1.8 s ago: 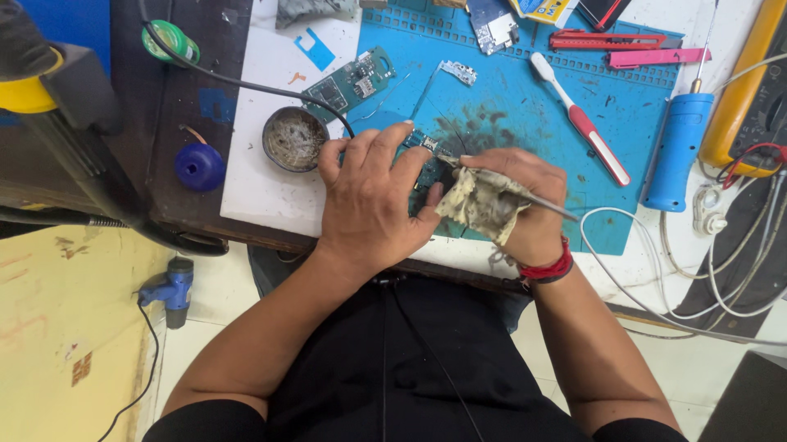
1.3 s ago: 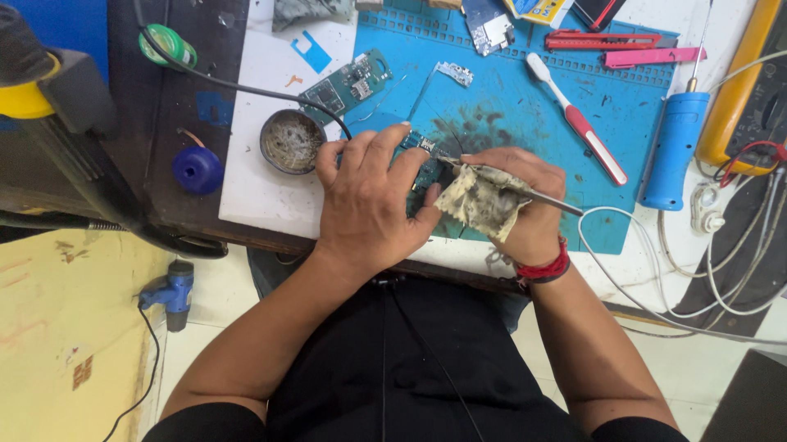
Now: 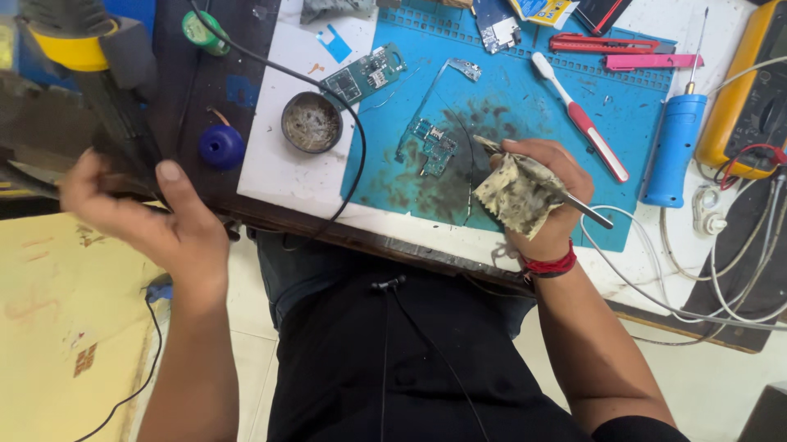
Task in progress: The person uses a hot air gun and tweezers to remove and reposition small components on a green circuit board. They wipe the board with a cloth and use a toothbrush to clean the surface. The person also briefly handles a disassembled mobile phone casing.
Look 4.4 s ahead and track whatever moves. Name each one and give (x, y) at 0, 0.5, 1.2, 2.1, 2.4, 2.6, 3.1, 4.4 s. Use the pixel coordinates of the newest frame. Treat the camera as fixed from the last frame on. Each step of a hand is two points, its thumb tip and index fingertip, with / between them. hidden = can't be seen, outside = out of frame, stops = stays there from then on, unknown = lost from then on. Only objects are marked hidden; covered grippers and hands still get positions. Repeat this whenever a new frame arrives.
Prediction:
black and yellow hot air gun: (98, 93) (89, 80) (386, 188) (325, 194) (390, 156) (406, 131) (405, 123) (408, 130)
metal tweezers: (546, 184) (478, 262) (428, 254) (561, 266) (564, 171) (538, 171) (525, 176) (524, 176)
stained cloth rag: (519, 194) (451, 290) (421, 291) (577, 281) (535, 187) (508, 188) (496, 188) (494, 190)
left hand: (174, 172)/(121, 162) (166, 185)/(116, 162) (363, 299)/(356, 303) (239, 280)/(225, 213) (359, 112)/(342, 115) (388, 79)/(370, 90) (395, 88)/(378, 103) (399, 106)/(378, 111)
right hand: (495, 166)/(509, 142) (413, 279)/(404, 256) (356, 274)/(358, 244) (590, 279)/(552, 242) (516, 178)/(519, 148) (484, 184)/(497, 150) (474, 186)/(491, 151) (472, 190)/(487, 152)

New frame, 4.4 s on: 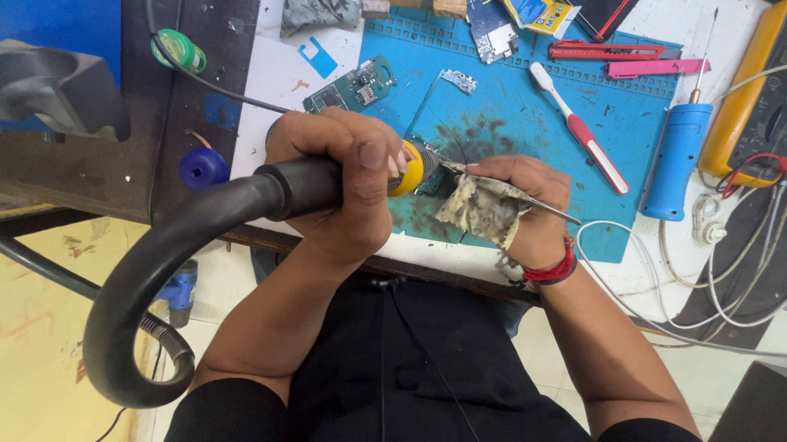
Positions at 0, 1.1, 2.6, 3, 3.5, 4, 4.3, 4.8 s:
black and yellow hot air gun: (384, 172) (386, 174) (369, 191) (371, 192) stops
left hand: (375, 145)/(354, 148) (376, 154)/(351, 153) (331, 201)/(314, 187) (329, 202)/(312, 187) (333, 201)/(315, 187) stops

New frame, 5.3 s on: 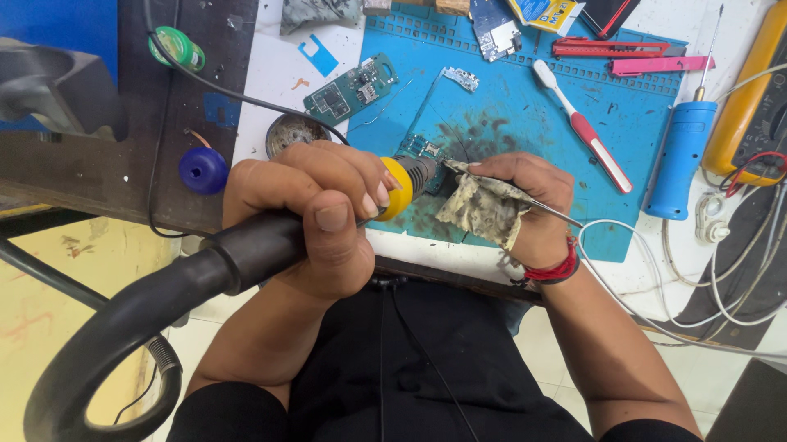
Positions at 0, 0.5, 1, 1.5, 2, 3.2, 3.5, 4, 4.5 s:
black and yellow hot air gun: (375, 198) (375, 198) (376, 196) (378, 194) (381, 196) outside outside (46, 138) (46, 138)
metal tweezers: (514, 192) (513, 191) (513, 191) (513, 192) (512, 191) (535, 186) (534, 184) (533, 187) (501, 255)
stained cloth rag: (484, 205) (484, 204) (484, 205) (484, 205) (483, 206) (502, 200) (501, 199) (501, 201) (467, 264)
left hand: (338, 211)/(320, 195) (338, 211)/(320, 195) (338, 210)/(319, 193) (342, 207)/(319, 191) (347, 206)/(324, 192) outside/(4, 202) outside/(64, 148) (82, 212)/(166, 182) (453, 251)/(455, 236)
right hand: (460, 206)/(476, 169) (462, 204)/(476, 169) (464, 202)/(477, 167) (462, 204)/(476, 167) (462, 204)/(476, 169) (479, 181)/(498, 157) (478, 183)/(494, 159) (476, 183)/(494, 156) (445, 257)/(451, 223)

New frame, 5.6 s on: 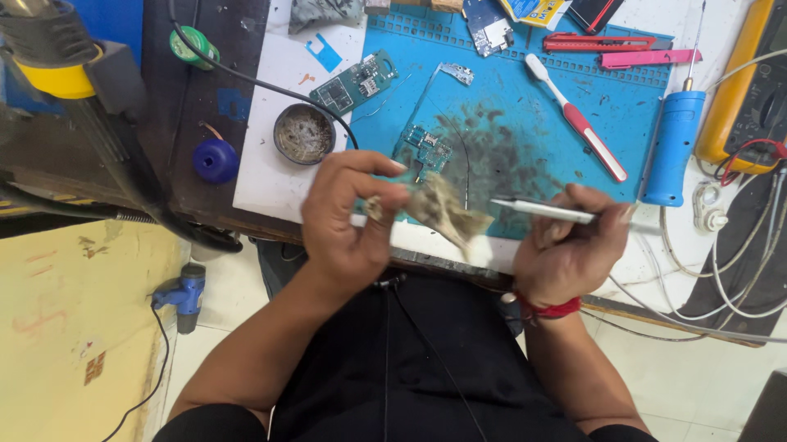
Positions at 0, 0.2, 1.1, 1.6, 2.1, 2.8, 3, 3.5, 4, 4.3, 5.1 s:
metal tweezers: (568, 215) (600, 187) (542, 217) (538, 213) (542, 235) (494, 270) (479, 265) (468, 254) (456, 242) (427, 241) (457, 265)
stained cloth rag: (440, 211) (401, 191) (416, 224) (418, 231) (472, 225) (443, 253) (437, 247) (449, 225) (453, 209) (434, 226) (456, 250)
left hand: (406, 196)/(399, 197) (369, 180)/(372, 181) (409, 180)/(413, 186) (420, 193)/(421, 196) (465, 264)/(459, 234) (444, 221)/(458, 212) (435, 213)/(452, 204) (431, 199)/(453, 191) (429, 196)/(456, 189) (419, 202)/(448, 193) (469, 312)/(445, 266)
right hand: (631, 225)/(574, 205) (632, 193)/(597, 173) (527, 231)/(527, 208) (521, 223)/(515, 208) (528, 240)/(528, 231) (476, 255)/(499, 250) (458, 257)/(465, 260) (458, 253)/(458, 250) (450, 248)/(452, 252) (481, 236)/(480, 238) (456, 263)/(448, 230)

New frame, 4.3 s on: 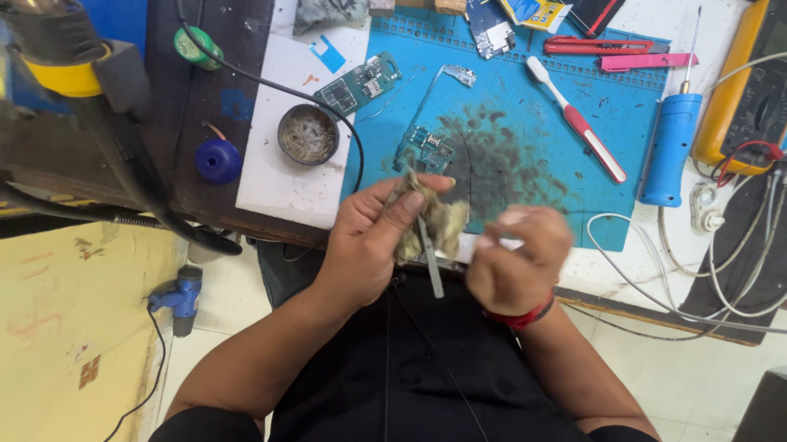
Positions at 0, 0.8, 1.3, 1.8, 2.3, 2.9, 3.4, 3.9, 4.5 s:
metal tweezers: (425, 238) (455, 263) (543, 172) (519, 168) stops
stained cloth rag: (433, 223) (454, 248) (551, 170) (522, 164) (518, 165) stops
left hand: (417, 200)/(446, 191) (467, 310)/(443, 264) (451, 217)/(450, 200) (439, 191)/(429, 168) stops
right hand: (479, 234)/(478, 236) (454, 261)/(446, 228) (508, 164)/(508, 154) (481, 160)/(484, 156) (478, 161)/(485, 156) (474, 161)/(483, 158) stops

